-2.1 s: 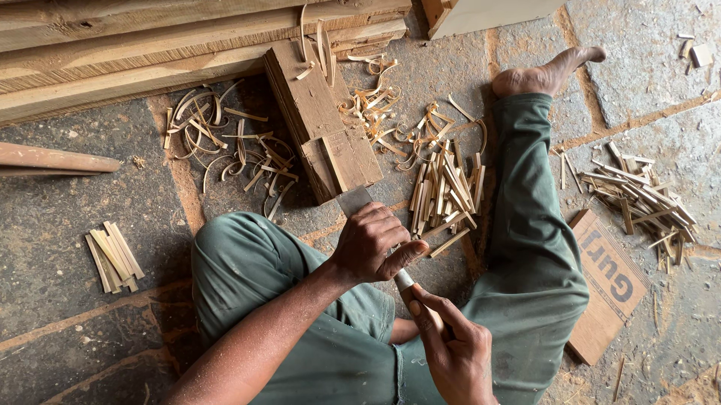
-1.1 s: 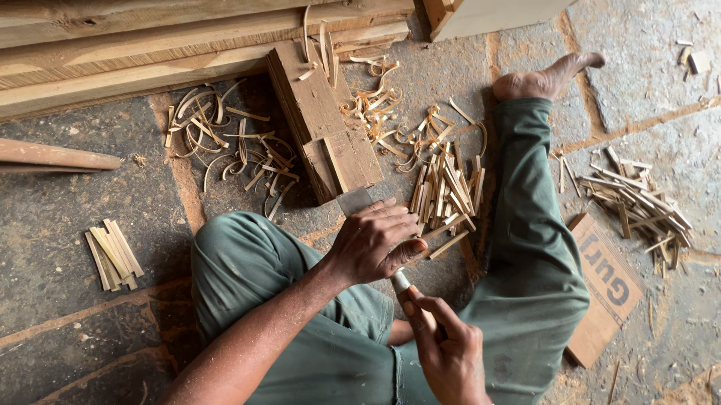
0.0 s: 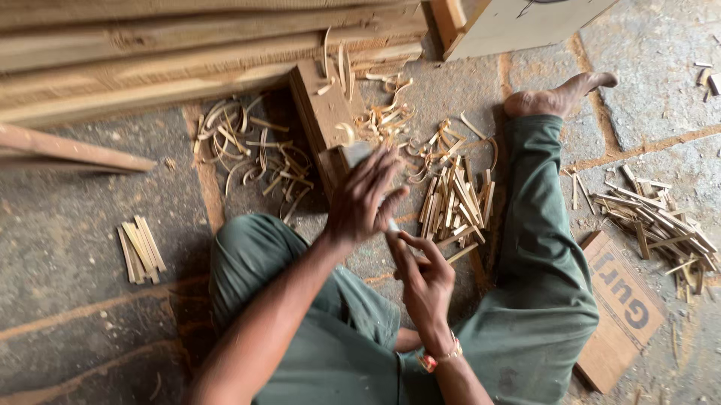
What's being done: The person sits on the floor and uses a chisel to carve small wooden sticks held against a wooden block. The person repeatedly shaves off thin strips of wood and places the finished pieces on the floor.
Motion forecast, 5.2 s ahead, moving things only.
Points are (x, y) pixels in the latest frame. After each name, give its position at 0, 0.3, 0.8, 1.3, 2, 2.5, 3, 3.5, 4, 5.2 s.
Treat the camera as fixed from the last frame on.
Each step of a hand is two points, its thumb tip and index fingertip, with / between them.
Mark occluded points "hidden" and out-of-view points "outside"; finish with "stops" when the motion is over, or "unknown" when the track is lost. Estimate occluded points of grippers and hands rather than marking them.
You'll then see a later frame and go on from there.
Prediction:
wide chisel with wooden handle: (388, 224) (404, 238) (397, 240) (396, 242) (410, 284) (407, 285) (386, 233) (416, 248) (417, 245) (375, 228)
small wooden stick: (344, 155) (345, 161) (339, 160) (346, 158) (361, 169) (361, 169) (361, 169) (361, 169) (376, 164) (364, 220)
left hand: (403, 191)/(399, 163) (354, 174)/(343, 176) (334, 174)/(326, 183) (346, 166)/(337, 174) (437, 262)/(415, 256) (432, 257)/(424, 238) (413, 195)/(416, 170) (429, 237)/(428, 206) (370, 164)/(362, 163) (353, 214)/(354, 200)
right hand: (400, 249)/(400, 238) (414, 273)/(418, 261) (406, 275)/(409, 264) (404, 277)/(408, 266) (422, 317)/(427, 296) (419, 322)/(420, 306) (395, 262)/(396, 262) (423, 276)/(426, 258) (421, 280)/(427, 266) (378, 261)/(383, 249)

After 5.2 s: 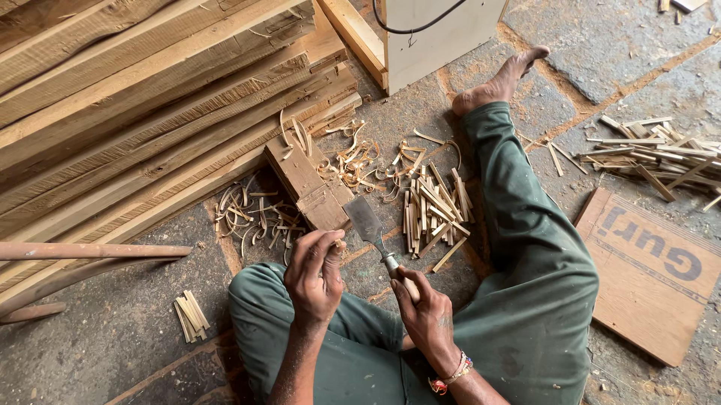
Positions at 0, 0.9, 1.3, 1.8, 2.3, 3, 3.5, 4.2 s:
wide chisel with wooden handle: (385, 253) (394, 259) (397, 260) (405, 261) (421, 293) (418, 289) (391, 247) (373, 239)
small wooden stick: (338, 244) (332, 220) (334, 218) (339, 215) (344, 211) (344, 211) (336, 200) (326, 187)
left hand: (340, 243)/(338, 231) (328, 208)/(329, 211) (330, 206)/(328, 208) (346, 197)/(349, 203) (437, 265)/(421, 266) (439, 254)/(435, 230) (413, 215)/(412, 189) (337, 181)/(330, 191)
right hand: (397, 283)/(400, 270) (405, 290)/(409, 275) (408, 295)/(412, 280) (420, 293)/(423, 274) (441, 321)/(440, 298) (433, 317)/(433, 309) (399, 267)/(399, 265) (387, 266)/(389, 260)

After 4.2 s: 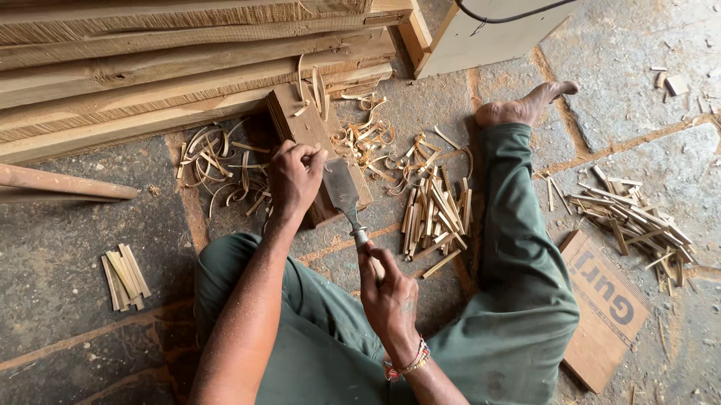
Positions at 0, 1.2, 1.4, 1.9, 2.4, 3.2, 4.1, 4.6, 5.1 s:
wide chisel with wooden handle: (356, 226) (406, 293) (406, 296) (401, 299) (385, 273) (376, 227) (364, 229) (363, 229) (389, 247)
small wooden stick: (314, 156) (330, 186) (330, 186) (330, 186) (330, 186) (329, 185) (304, 182) (308, 187) (323, 185)
left hand: (324, 152)/(312, 160) (434, 281)/(405, 269) (433, 282)/(403, 271) (428, 286)/(417, 259) (396, 248)/(405, 219) (325, 187)/(317, 190) (304, 195)/(290, 167) (311, 186)/(303, 184) (388, 219)/(377, 209)
right hand: (365, 258)/(367, 252) (423, 321)/(421, 299) (420, 320)/(420, 298) (411, 319)/(410, 310) (390, 288)/(390, 287) (391, 264)/(391, 251) (374, 259)/(375, 251) (373, 261)/(374, 254) (401, 282)/(400, 267)

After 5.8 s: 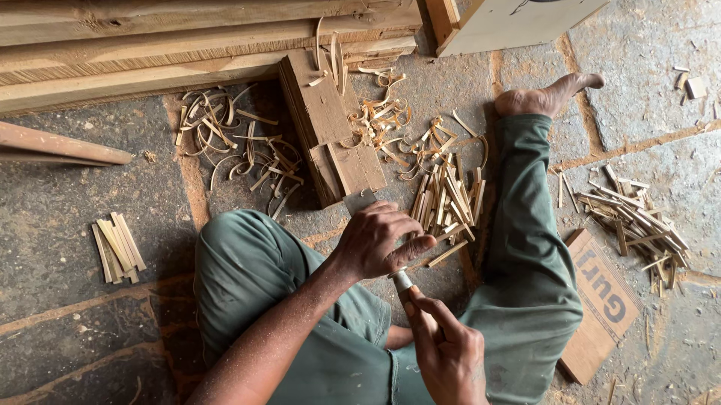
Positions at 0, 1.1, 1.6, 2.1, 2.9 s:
wide chisel with wooden handle: (399, 276) (393, 229) (392, 236) (370, 224) (370, 203)
small wooden stick: (337, 168) hidden (357, 148) (315, 160) (316, 204)
left hand: (425, 248)/(414, 237) (413, 212)/(414, 177) (353, 162)/(347, 154) (304, 178)/(299, 177) (307, 224)/(306, 207)
right hand: (414, 311)/(414, 298) (403, 259)/(405, 242) (401, 273)/(405, 256) (377, 258)/(380, 244) (374, 235)/(375, 228)

